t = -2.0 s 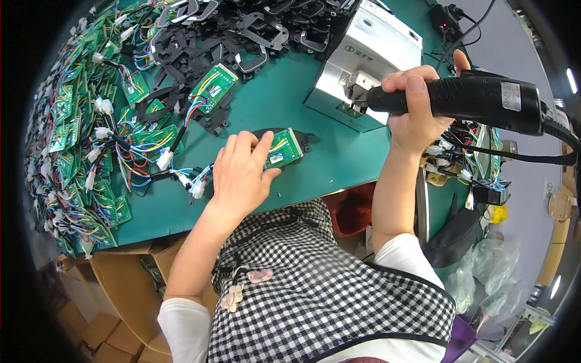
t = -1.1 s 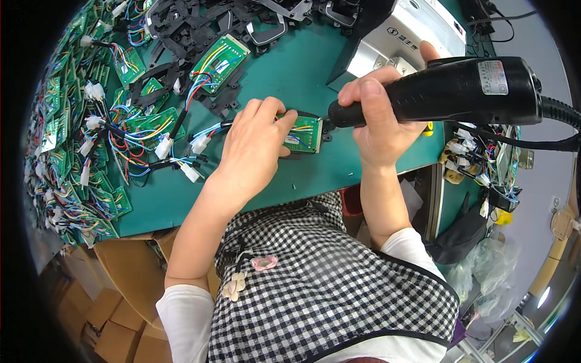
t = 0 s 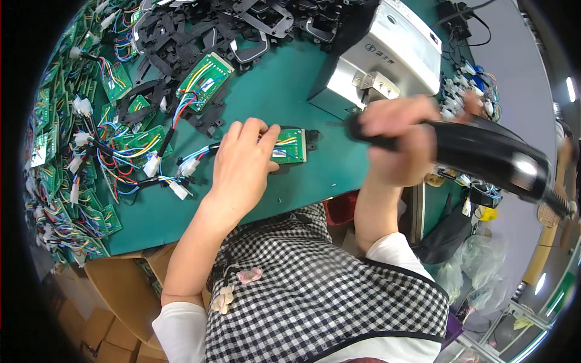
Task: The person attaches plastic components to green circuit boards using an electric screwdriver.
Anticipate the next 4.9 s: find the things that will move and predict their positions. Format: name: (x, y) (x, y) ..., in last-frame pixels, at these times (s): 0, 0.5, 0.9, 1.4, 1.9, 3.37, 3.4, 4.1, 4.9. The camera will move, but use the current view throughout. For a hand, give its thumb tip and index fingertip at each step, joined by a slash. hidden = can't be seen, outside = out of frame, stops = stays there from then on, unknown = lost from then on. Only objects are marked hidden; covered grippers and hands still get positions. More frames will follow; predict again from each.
black electric screwdriver: (454, 148) (451, 147) (481, 154) (467, 112) (422, 135) (359, 85) (355, 83) (488, 116) (368, 130)
black plastic bracket: (305, 143) (303, 136) (301, 138) (308, 137) (308, 137) (292, 168) (291, 168) (302, 141) hidden
left hand: (266, 166)/(274, 129) (270, 164)/(270, 131) (270, 168)/(270, 133) (270, 166)/(276, 129) (273, 170)/(278, 134) (277, 171)/(264, 153) (277, 172)/(264, 154) (268, 167)/(260, 135) (281, 163)/(262, 115)
right hand: (409, 125)/(451, 81) (417, 133)/(456, 95) (471, 129)/(506, 111) (424, 96)/(459, 63) (348, 131)/(402, 81) (253, 112)/(309, 37) (249, 115)/(299, 39) (453, 82)/(500, 71) (274, 146)/(329, 67)

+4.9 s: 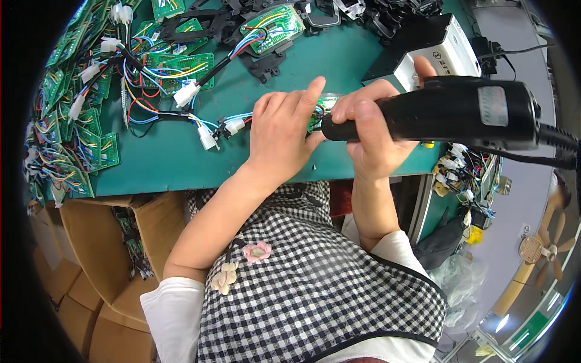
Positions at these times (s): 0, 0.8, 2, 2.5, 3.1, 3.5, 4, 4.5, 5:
black electric screwdriver: (436, 114) (482, 144) (452, 141) (506, 144) (483, 118) (450, 109) (475, 127) (486, 141) (457, 120)
green circuit board with wires: (323, 111) (284, 31) (301, 55) stops
black plastic bracket: hidden (294, 50) (313, 72) stops
green circuit board with wires: (188, 71) (188, 71) (199, 70) hidden (308, 126) (315, 129) (314, 129) (319, 121) (320, 122)
black plastic bracket: hidden hidden (328, 136) (328, 136) (328, 136) (335, 128) (343, 124) stops
left hand: (316, 134)/(323, 78) (270, 60)/(262, 15) (199, 86)/(203, 54) unknown
right hand: (350, 103)/(411, 56) (471, 135)/(492, 96) (430, 128)/(455, 101) (484, 107)/(516, 109) (472, 101)/(488, 86) (394, 87)/(442, 60) (409, 98)/(443, 59) (469, 119)/(495, 100) (374, 123)/(414, 69)

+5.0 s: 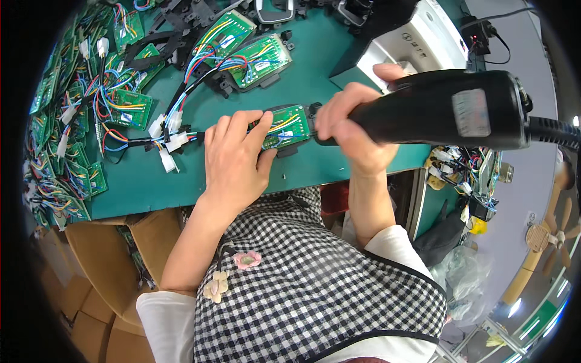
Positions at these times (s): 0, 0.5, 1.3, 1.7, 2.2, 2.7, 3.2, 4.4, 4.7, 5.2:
black electric screwdriver: (431, 111) (496, 95) (351, 25) (255, 22) (495, 78) (404, 124) (372, 84) (417, 104) (438, 141) (448, 180)
green circuit board with wires: (284, 127) (275, 121) (278, 129) (284, 130) (275, 113) (281, 110) (268, 112) (256, 64) stops
black plastic bracket: (302, 127) (300, 126) (285, 146) (292, 146) (295, 114) (284, 133) hidden (269, 83) stops
black plastic bracket: hidden hidden hidden hidden hidden hidden hidden (232, 81) (268, 136) (268, 136)
small metal screw: (284, 176) (284, 176) (284, 176) (284, 176) (284, 176) (284, 176) (284, 176) (284, 176) (284, 176) (271, 166)
left hand: (264, 154)/(269, 117) (251, 154)/(247, 118) (265, 152)/(264, 131) (268, 146)/(268, 129) (247, 134)/(253, 117) (261, 126)/(269, 114) (261, 130)/(266, 124) (213, 108)/(204, 116) (247, 175)/(243, 173) (280, 167)/(281, 167)
right hand: (329, 125)/(372, 56) (455, 62)/(504, 60) (246, 67)/outside (208, 94)/(215, 34) (445, 51)/(486, 34) (309, 113)/(393, 46) (260, 135)/(279, 49) (387, 94)/(408, 62) (415, 124)/(441, 86) (432, 168)/(461, 129)

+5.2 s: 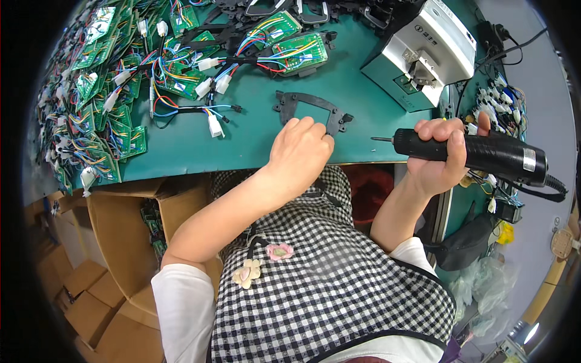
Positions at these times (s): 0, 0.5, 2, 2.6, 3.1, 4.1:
black electric screwdriver: (472, 152) (456, 123) (447, 113) (462, 119) (434, 71) (496, 89)
green circuit board with wires: (181, 80) (181, 80) (153, 62) (301, 106) (314, 109) (321, 110)
black plastic bracket: (312, 113) (312, 113) (312, 113) (312, 113) (329, 117) (340, 112)
small metal screw: (311, 137) (300, 123) hidden hidden hidden hidden
left hand: (318, 151)/(319, 150) (290, 126)/(298, 124) (156, 84)/(153, 47) (282, 130)/(296, 91) (293, 137)/(301, 98) (296, 133)/(303, 102)
right hand: (455, 136)/(478, 108) (460, 116)/(476, 78) (446, 102)/(453, 74) (436, 96)/(470, 74) (375, 58)/(418, 33) (459, 63)/(492, 50)

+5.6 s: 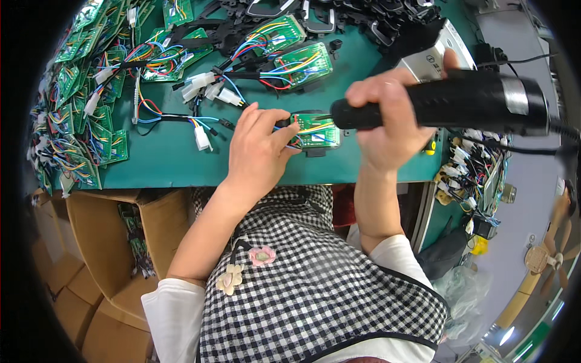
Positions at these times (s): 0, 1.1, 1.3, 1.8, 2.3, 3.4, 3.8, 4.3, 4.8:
black electric screwdriver: (445, 104) (503, 111) (491, 120) (422, 125) (413, 128) (447, 145) (411, 138) (378, 124) (408, 140)
green circuit board with wires: (314, 131) (314, 128) (312, 122) (316, 119) (312, 116) (308, 79) stops
black plastic bracket: (317, 150) (332, 129) (330, 123) (308, 139) (306, 137) (331, 72) stops
green circuit board with wires: (136, 102) (136, 102) (136, 102) (136, 102) (136, 102) (136, 102) (136, 102) (135, 90) (100, 89)
black plastic bracket: hidden hidden hidden hidden hidden (258, 98) (309, 141) stops
left hand: (290, 150)/(295, 128) (289, 137)/(293, 119) (289, 125)/(293, 112) (304, 130)/(301, 123) (300, 130)/(299, 128) (256, 90)/(261, 80) (261, 153)/(271, 152) (138, 106)/(129, 96) (87, 98)/(84, 91)
right hand: (388, 84)/(443, 54) (475, 85)/(509, 82) (461, 95)/(496, 82) (331, 115)/(392, 64) (321, 130)/(369, 73) (426, 132)/(445, 100) (361, 120)/(404, 81) (303, 119)/(352, 73) (363, 128)/(400, 93)

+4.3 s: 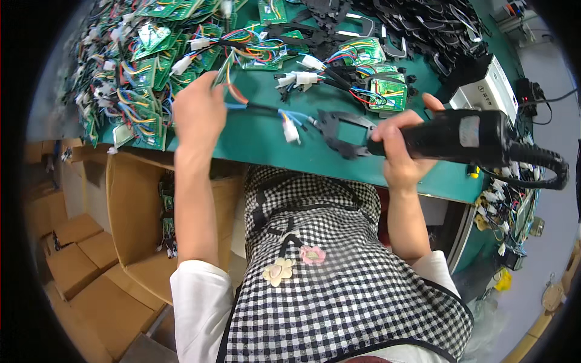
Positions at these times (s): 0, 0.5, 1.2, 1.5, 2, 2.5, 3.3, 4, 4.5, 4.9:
black electric screwdriver: (445, 137) (464, 154) (464, 148) (481, 166) (534, 165) (527, 142) (480, 102) (530, 143) (493, 142) (520, 167)
green circuit board with wires: (222, 72) (195, 56) (277, 129) (292, 136) (363, 161) (367, 149) (380, 158) (378, 149) (379, 153) (378, 148)
black plastic bracket: (350, 134) (350, 134) (350, 134) (350, 134) (350, 134) (350, 134) (411, 151) stops
left hand: (222, 87)/(214, 76) (178, 60)/(175, 53) (242, 114)/(249, 105) (289, 156)/(293, 115) (351, 177)/(365, 146) (353, 165)/(365, 130) (372, 172)/(380, 138) (357, 167)/(374, 134) (358, 170)/(373, 138) (357, 165)/(371, 135)
right hand: (387, 125)/(427, 94) (431, 140)/(459, 116) (427, 136)/(450, 111) (454, 152)/(476, 128) (517, 134)/(539, 131) (514, 126)/(529, 113) (423, 110)/(434, 96) (508, 119)/(533, 113) (440, 142)/(467, 108) (489, 143)/(508, 129)

